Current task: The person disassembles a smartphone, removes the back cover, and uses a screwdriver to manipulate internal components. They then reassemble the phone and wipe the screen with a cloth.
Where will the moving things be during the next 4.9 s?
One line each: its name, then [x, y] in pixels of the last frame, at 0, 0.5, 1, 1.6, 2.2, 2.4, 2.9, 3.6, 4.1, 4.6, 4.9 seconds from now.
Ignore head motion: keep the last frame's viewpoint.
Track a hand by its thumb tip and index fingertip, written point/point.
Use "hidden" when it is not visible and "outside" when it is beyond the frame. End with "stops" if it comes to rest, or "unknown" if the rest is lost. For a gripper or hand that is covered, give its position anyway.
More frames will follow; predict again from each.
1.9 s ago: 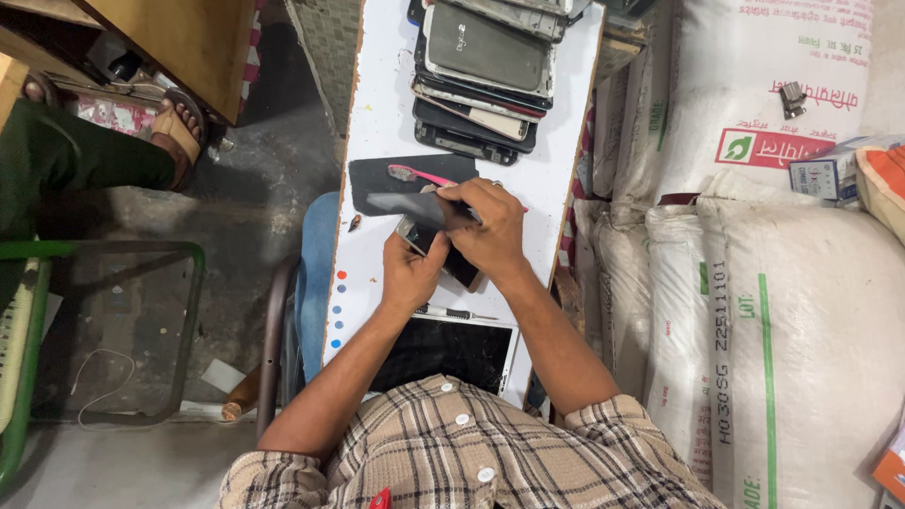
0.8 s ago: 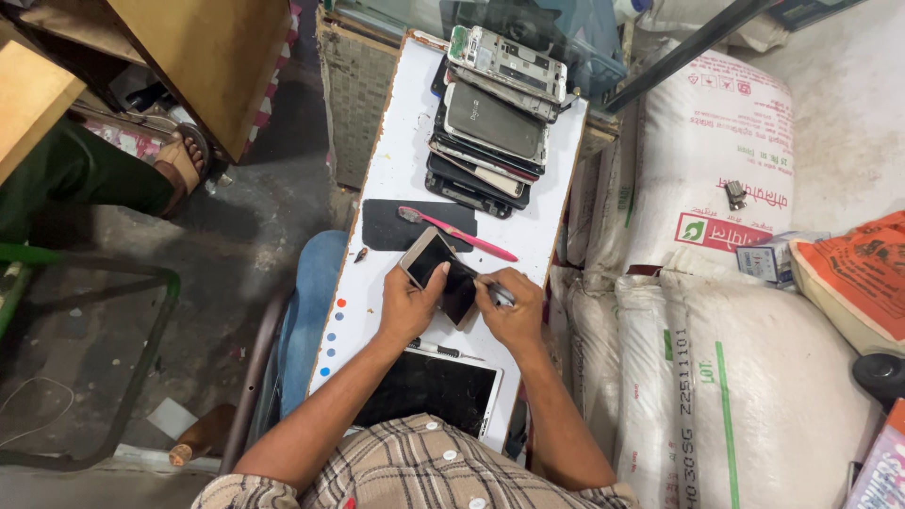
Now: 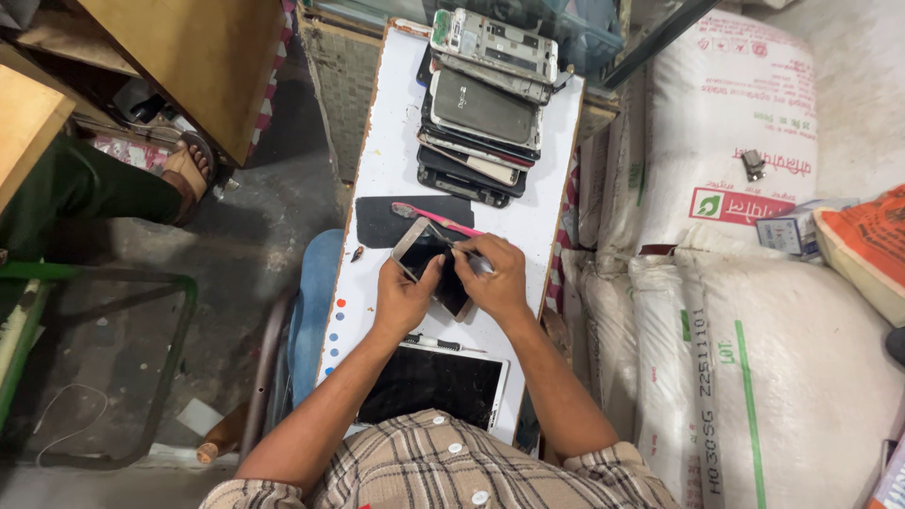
thin glossy black pry sheet: [471, 254] [491, 292] [478, 265] [490, 273] [485, 274] [485, 274] [485, 277] [507, 259] [503, 268] [476, 256] [484, 253]
left hand: [441, 258]/[441, 260] [442, 262]/[443, 249] [444, 263]/[442, 264] [452, 264]/[438, 230] [398, 256]/[442, 227] [393, 264]/[438, 231] [400, 262]/[439, 231] [383, 258]/[433, 225] [375, 245]/[436, 223] [381, 242]/[432, 215] [377, 244]/[431, 223]
right hand: [456, 252]/[462, 247] [482, 288]/[484, 280] [462, 262]/[467, 254] [475, 280]/[482, 271] [473, 280]/[480, 271] [473, 276]/[480, 268] [472, 285]/[479, 277] [482, 285]/[489, 276] [478, 284]/[485, 279] [465, 264]/[473, 256] [456, 260]/[462, 256]

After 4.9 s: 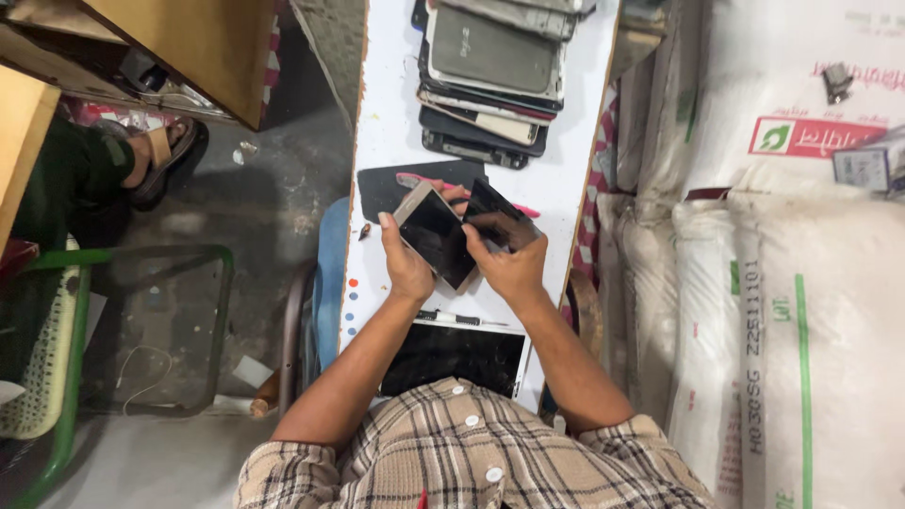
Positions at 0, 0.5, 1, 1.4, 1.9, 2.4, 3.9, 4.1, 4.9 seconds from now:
gold smartphone with cracked screen: [437, 235] [435, 234] [435, 236] [435, 234] [435, 237] [439, 235] [450, 242] [451, 247] [456, 256]
thin glossy black pry sheet: [498, 216] [502, 224] [486, 225] [490, 231] [491, 230] [477, 213] [468, 202] [494, 181] [502, 266]
left hand: [379, 213]/[439, 185] [378, 212]/[438, 184] [380, 212]/[439, 186] [381, 210]/[439, 186] [383, 211]/[440, 187] [387, 210]/[438, 190] [400, 210]/[442, 188] [421, 212]/[447, 183] [467, 229]/[484, 195]
right hand: [466, 225]/[473, 221] [473, 235]/[481, 232] [465, 224]/[477, 216] [470, 233]/[483, 229] [470, 233]/[483, 225] [458, 214]/[470, 208] [452, 195]/[456, 188] [461, 196]/[467, 188] [492, 218]/[494, 207]

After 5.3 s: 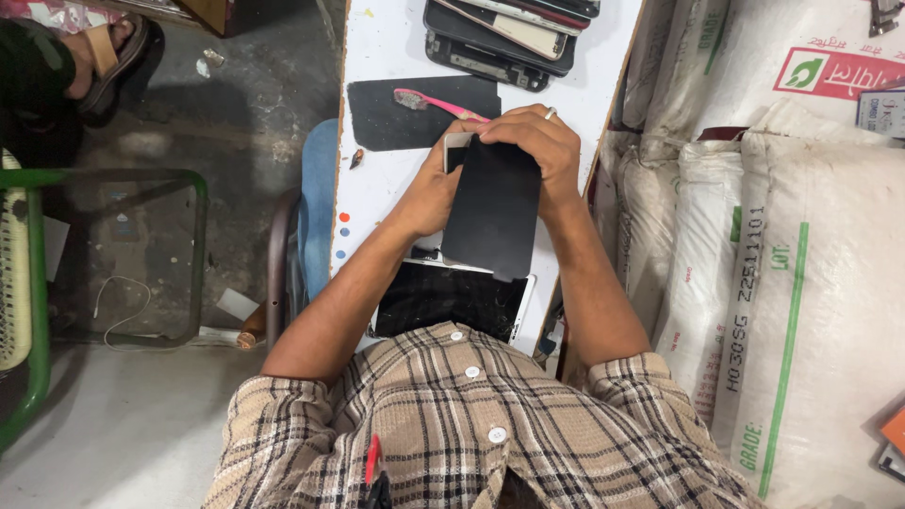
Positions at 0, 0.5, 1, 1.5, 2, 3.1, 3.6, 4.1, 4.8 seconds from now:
gold smartphone with cracked screen: [452, 158] [453, 148] [454, 196] [456, 243] [463, 239] [467, 226] stops
thin glossy black pry sheet: [493, 206] [480, 213] [466, 208] [486, 200] [481, 193] [485, 183] [494, 179] [493, 179] [491, 186]
left hand: [485, 162]/[492, 136] [500, 195]/[495, 138] [495, 196]/[498, 156] [493, 183]/[504, 152] [490, 193]/[498, 167] [488, 178]/[497, 164] [488, 173]/[502, 154] [482, 175]/[497, 153] [482, 182]/[494, 162]
right hand: [481, 151]/[486, 136] [469, 157]/[474, 139] [469, 153]/[466, 136] [491, 158]/[488, 138] [477, 156]/[475, 136] [479, 155]/[477, 133] [494, 154]/[491, 135] [495, 153]/[492, 136] [497, 161]/[492, 144]

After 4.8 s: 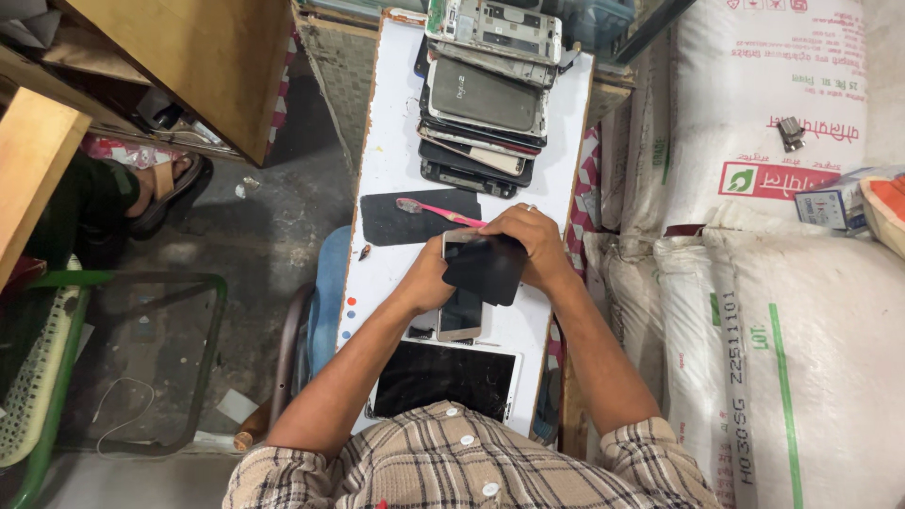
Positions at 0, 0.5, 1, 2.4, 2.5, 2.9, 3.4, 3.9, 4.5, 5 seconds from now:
gold smartphone with cracked screen: [461, 301] [463, 300] [465, 290] [473, 264] [474, 263] [472, 264] stops
thin glossy black pry sheet: [485, 267] [491, 263] [489, 250] [490, 205] [489, 204] [488, 216] [491, 212] [486, 224] [496, 239] [497, 240]
left hand: [478, 265]/[487, 249] [479, 259]/[488, 241] [470, 262]/[479, 247] [470, 252]/[471, 209] [469, 253]/[470, 209] [468, 253]/[469, 211] [468, 255]/[468, 207] stops
right hand: [489, 247]/[484, 234] [492, 236]/[490, 231] [494, 234]/[492, 226] [474, 215]/[480, 211] [474, 215]/[480, 211] [472, 216]/[480, 207] [474, 218]/[479, 212] [472, 221]/[478, 212] [481, 237]/[491, 229] [487, 242]/[495, 232]

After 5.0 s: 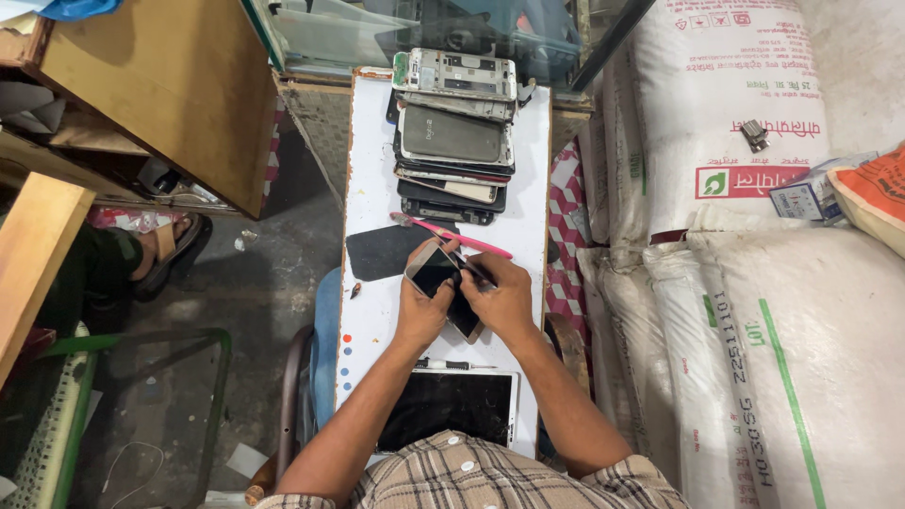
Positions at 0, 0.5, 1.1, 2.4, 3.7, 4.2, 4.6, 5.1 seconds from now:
thin glossy black pry sheet: [474, 270] [467, 265] [461, 263] [452, 261] [471, 280] [466, 267] [467, 266] [485, 290]
right hand: [464, 273]/[470, 263] [462, 273]/[468, 263] [462, 273]/[469, 262] [462, 282]/[466, 262] [475, 294]/[481, 279] [462, 277]/[470, 267] [458, 274]/[467, 264] [474, 295]/[482, 288]

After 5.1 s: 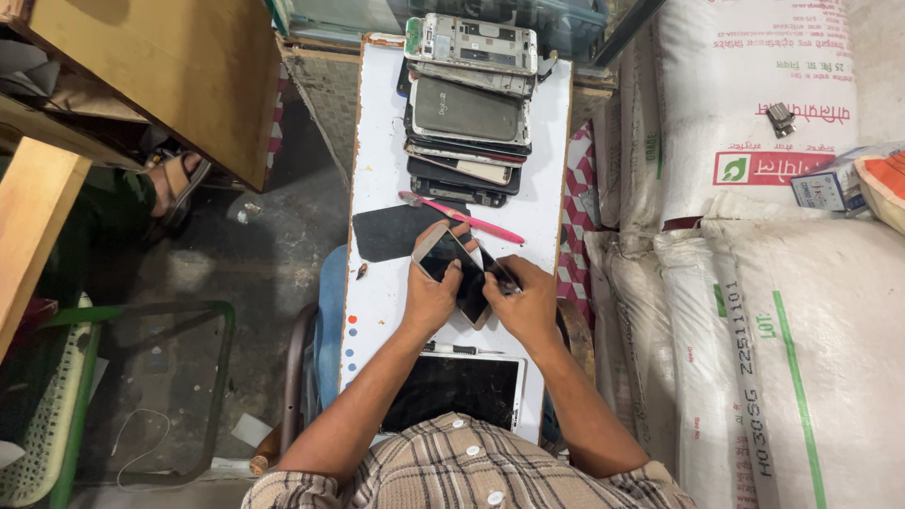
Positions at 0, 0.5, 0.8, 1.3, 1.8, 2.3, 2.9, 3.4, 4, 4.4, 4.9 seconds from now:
gold smartphone with cracked screen: [455, 274] [456, 277] [455, 276] [453, 275] [455, 275] [467, 288] [465, 303] [459, 300] stops
thin glossy black pry sheet: [498, 270] [484, 249] [500, 272] [491, 245] [516, 245] [512, 264] [519, 296] [496, 267] [494, 256] [492, 252] [504, 254]
left hand: [457, 263]/[447, 223] [458, 259]/[447, 224] [456, 261]/[448, 225] [438, 244]/[438, 217] [403, 245]/[447, 215] [422, 248]/[468, 225] [448, 251]/[490, 247] [450, 243]/[488, 258] [455, 246]/[489, 264] stops
right hand: [486, 275]/[495, 268] [474, 259]/[485, 255] [490, 282]/[500, 279] [480, 263]/[486, 252] [481, 262]/[485, 251] [489, 256]/[492, 246] [490, 264]/[492, 250] [488, 264]/[486, 239] [480, 258]/[477, 234] [482, 260]/[480, 237] [483, 253]/[488, 243]

